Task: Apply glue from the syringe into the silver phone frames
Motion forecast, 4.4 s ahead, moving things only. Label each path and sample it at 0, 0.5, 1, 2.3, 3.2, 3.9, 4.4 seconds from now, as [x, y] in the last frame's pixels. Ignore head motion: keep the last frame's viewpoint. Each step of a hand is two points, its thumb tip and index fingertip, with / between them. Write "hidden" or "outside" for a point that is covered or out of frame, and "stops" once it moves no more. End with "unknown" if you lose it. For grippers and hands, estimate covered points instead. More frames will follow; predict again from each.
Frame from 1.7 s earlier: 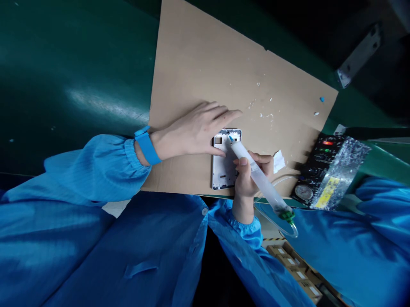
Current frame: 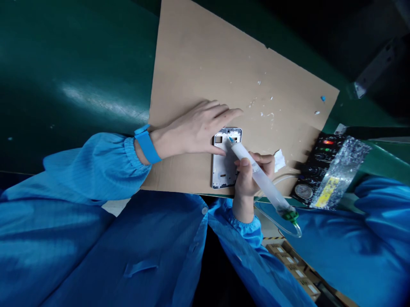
white glue syringe with blue tip: [260, 177] [260, 177] [259, 177] [258, 176] [255, 174] stops
right hand: [243, 158]/[247, 160] [243, 158]/[248, 160] [242, 159]/[248, 158] [240, 159]/[246, 159] [236, 158]/[244, 157] [235, 157]/[243, 155] [235, 155]/[241, 156]

